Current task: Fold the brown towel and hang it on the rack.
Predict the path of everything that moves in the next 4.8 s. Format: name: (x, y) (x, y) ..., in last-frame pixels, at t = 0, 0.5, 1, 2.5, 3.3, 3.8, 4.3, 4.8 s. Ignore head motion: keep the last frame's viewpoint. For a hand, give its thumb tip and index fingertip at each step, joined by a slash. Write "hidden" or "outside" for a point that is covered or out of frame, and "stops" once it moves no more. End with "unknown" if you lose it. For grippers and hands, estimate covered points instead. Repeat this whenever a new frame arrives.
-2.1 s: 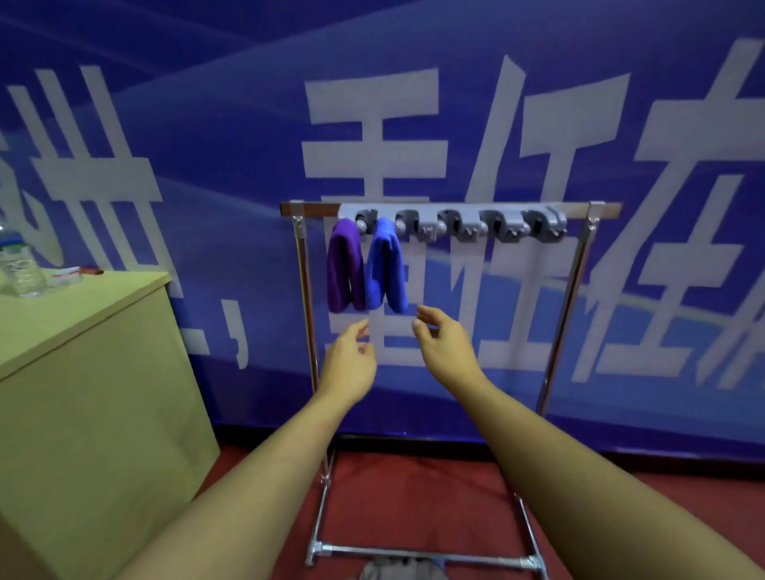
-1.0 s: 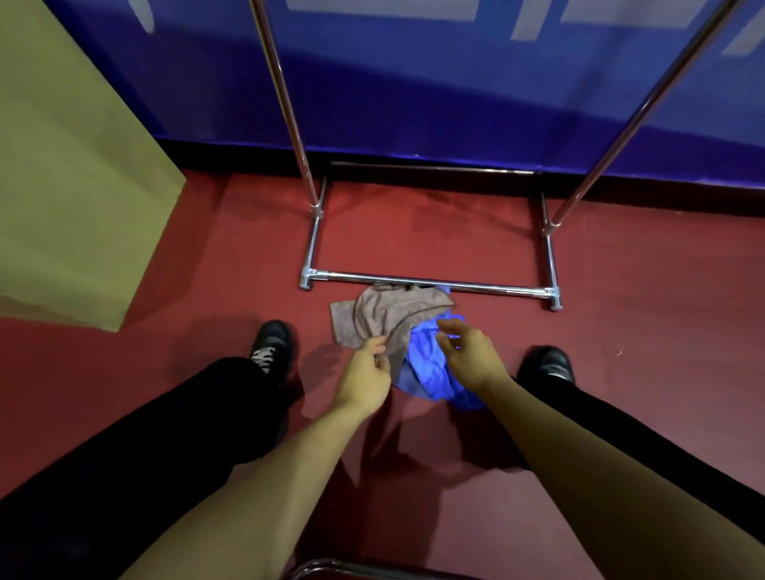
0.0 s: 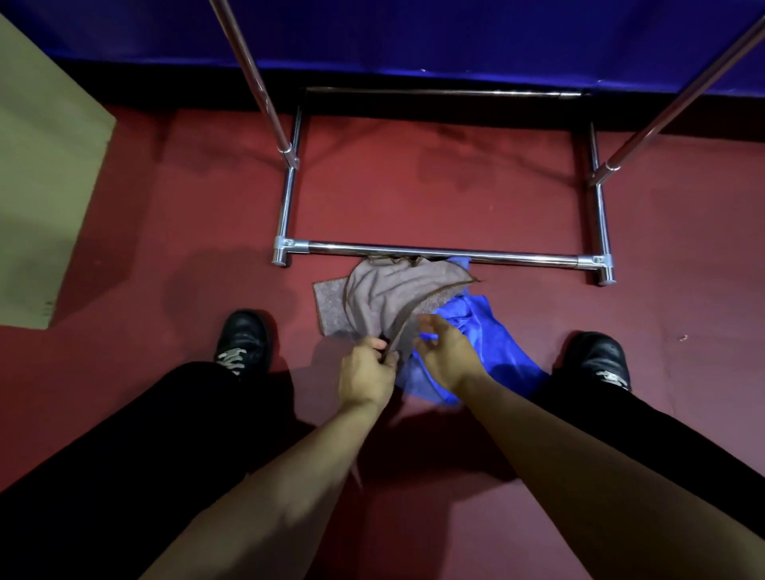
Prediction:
brown towel: (397, 299) (405, 353) (468, 564) (474, 511) (476, 510) hidden (585, 535) (602, 541)
left hand: (394, 353)/(386, 348) (402, 350)/(405, 348) (343, 364)/(350, 358) (246, 438)/(237, 354) (192, 472)/(150, 403) unknown
right hand: (418, 343)/(419, 324) (420, 371)/(427, 347) (415, 443)/(366, 455) outside outside unknown

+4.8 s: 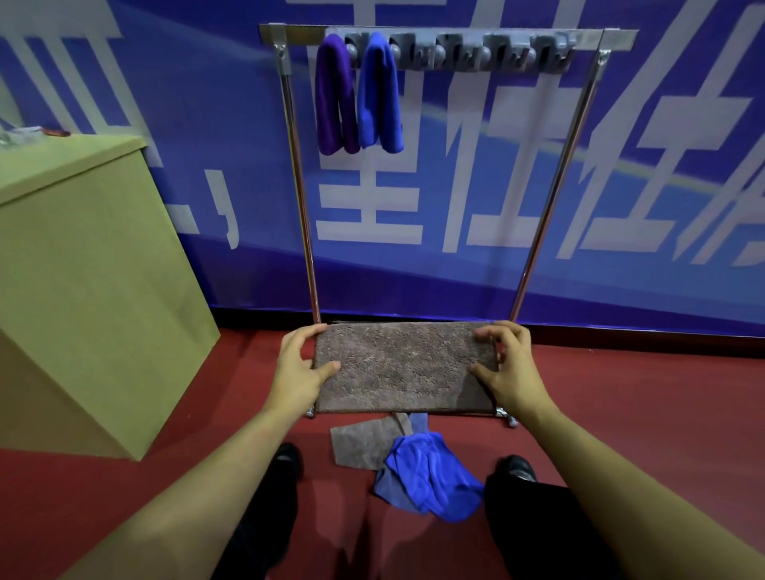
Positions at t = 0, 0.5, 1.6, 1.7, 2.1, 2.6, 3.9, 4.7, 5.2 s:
brown towel: (405, 367) (404, 376) (400, 370) (397, 363) (355, 372) (378, 401) (404, 346) (412, 310) (434, 161)
left hand: (340, 366)/(332, 326) (320, 373)/(344, 372) (358, 362)/(336, 339) (352, 341)/(324, 319) (384, 339)/(375, 325) (373, 326)/(359, 306) (381, 360)/(386, 341) (395, 313)/(397, 265) (424, 119)/(436, 66)
right hand: (473, 372)/(478, 338) (491, 372)/(468, 379) (453, 379)/(476, 370) (455, 383)/(476, 378) (424, 380)/(433, 371) (385, 383)/(378, 365) (424, 343)/(430, 338) (430, 298)/(419, 267) (466, 119)/(457, 74)

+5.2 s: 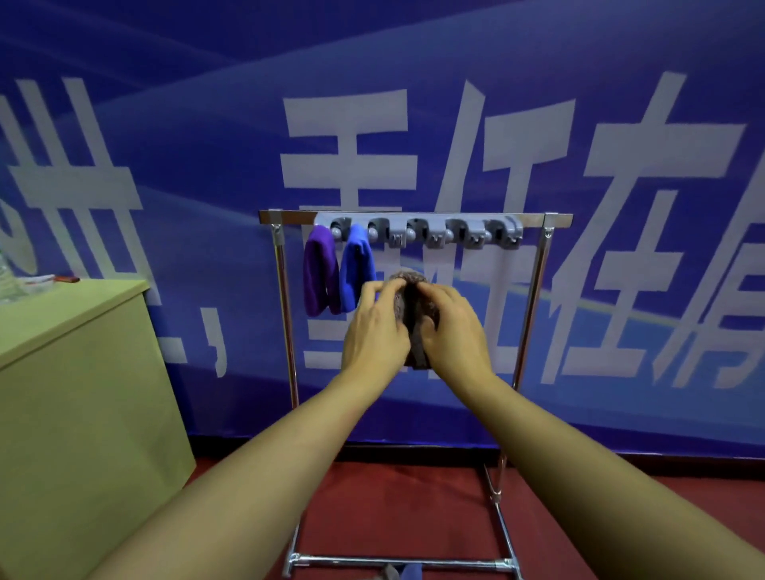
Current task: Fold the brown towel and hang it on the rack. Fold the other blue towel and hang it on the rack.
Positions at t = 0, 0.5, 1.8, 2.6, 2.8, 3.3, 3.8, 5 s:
brown towel: (411, 316) (402, 239) (398, 271) stops
left hand: (394, 318)/(402, 278) (380, 246)/(385, 209) (384, 305)/(377, 278) outside/(357, 571) outside outside outside (390, 568)/outside
right hand: (431, 317)/(421, 281) (429, 244)/(415, 216) (421, 288)/(427, 262) outside/(416, 573) outside outside outside outside/(422, 579)

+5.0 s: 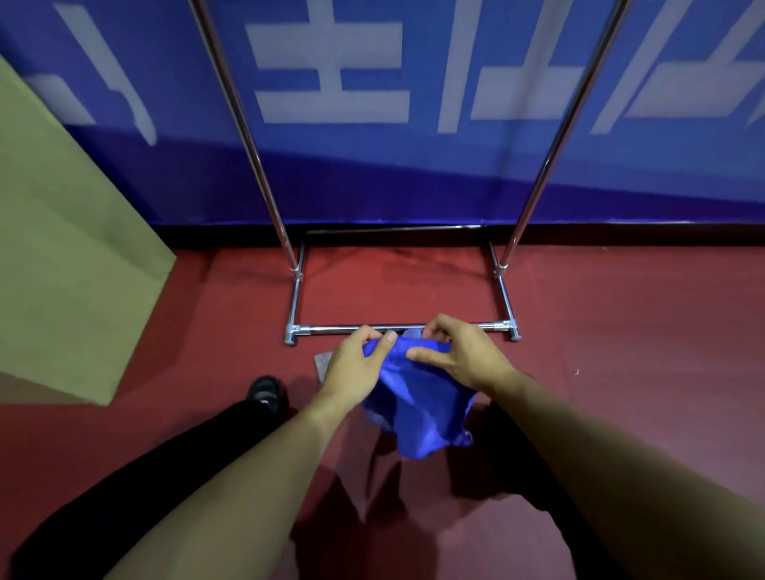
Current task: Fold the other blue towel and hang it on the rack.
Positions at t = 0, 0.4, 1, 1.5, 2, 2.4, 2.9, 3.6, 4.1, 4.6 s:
bright blue towel: (418, 395) (398, 433) (395, 548) (390, 449) (355, 487) (385, 419) (389, 411) (377, 393) (384, 381) (391, 355)
left hand: (391, 334)/(385, 351) (374, 343)/(365, 355) (362, 450)/(311, 441) (302, 409)/(321, 397) (196, 453)/(246, 304) (265, 408)/(273, 356) (225, 370)/(222, 313) (221, 356)/(202, 307) (201, 325)/(194, 310) (208, 324)/(199, 298)
right hand: (409, 352)/(430, 342) (396, 408)/(369, 400) (476, 520)/(452, 476) (512, 363)/(495, 391) (521, 376)/(517, 273) (528, 343)/(497, 325) (549, 318)/(518, 297) (537, 329)/(542, 314) (577, 295)/(581, 297) (570, 304)/(605, 241)

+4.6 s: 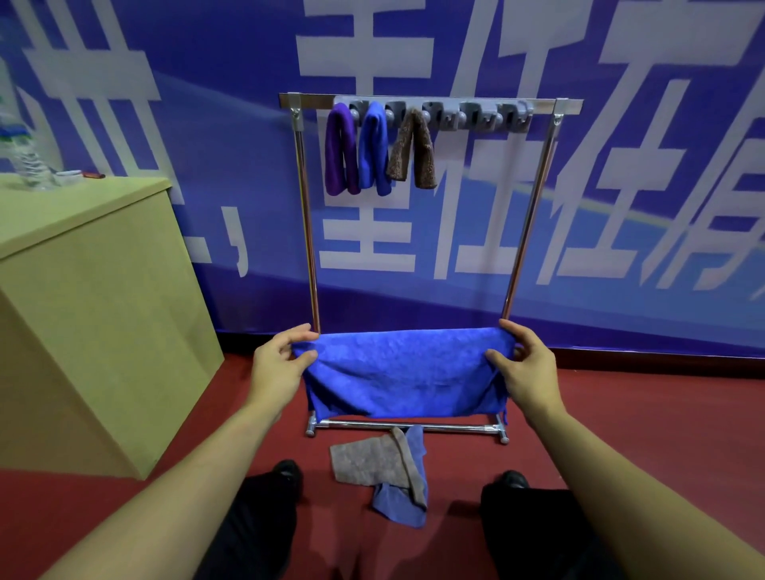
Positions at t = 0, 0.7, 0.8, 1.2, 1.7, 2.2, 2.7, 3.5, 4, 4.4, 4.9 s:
bright blue towel: (404, 373) (408, 383) (409, 383) (410, 391) (409, 379) (409, 393) (407, 378) (405, 372) (407, 373) (408, 376) (410, 399)
left hand: (314, 357)/(317, 341) (310, 356)/(306, 333) (311, 356)/(291, 325) (307, 376)/(310, 372) (328, 381)/(324, 344) (322, 372)/(317, 345) (319, 371)/(321, 352) (305, 365)/(333, 364) (340, 362)/(328, 329) (320, 357)/(317, 346) (387, 327)/(385, 321)
right hand: (488, 352)/(499, 324) (497, 363)/(515, 334) (497, 364)/(516, 346) (519, 378)/(495, 379) (485, 367)/(481, 355) (484, 375)/(493, 344) (488, 360)/(492, 354) (507, 369)/(494, 372) (481, 386)/(474, 369) (489, 383)/(493, 366) (472, 425)/(470, 414)

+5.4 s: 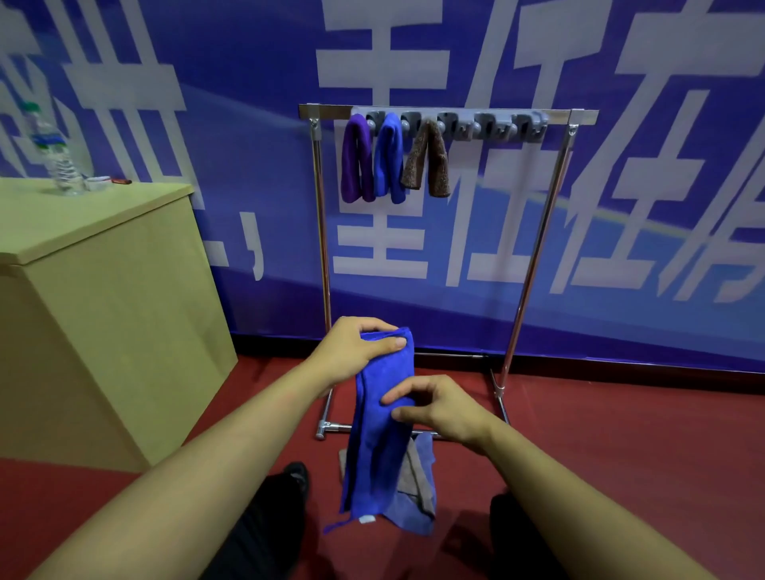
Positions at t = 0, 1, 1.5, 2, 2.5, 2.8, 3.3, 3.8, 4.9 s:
bright blue towel: (380, 425) (403, 373) (407, 396) (420, 366) (417, 386) (420, 367) (419, 365) (455, 262) (466, 151)
left hand: (404, 338)/(403, 332) (389, 382)/(392, 375) (387, 361)/(390, 367) (396, 368)/(395, 367) (403, 354)/(405, 369) (408, 355)/(410, 324) (420, 334)/(431, 327) (435, 239)/(444, 229) (445, 159)/(455, 137)
right hand: (396, 413)/(386, 403) (436, 362)/(434, 343) (438, 379)/(429, 365) (453, 373)/(433, 354) (432, 362)/(428, 342) (424, 355)/(421, 343) (427, 334)/(423, 319) (472, 230)/(467, 224) (481, 142)/(473, 136)

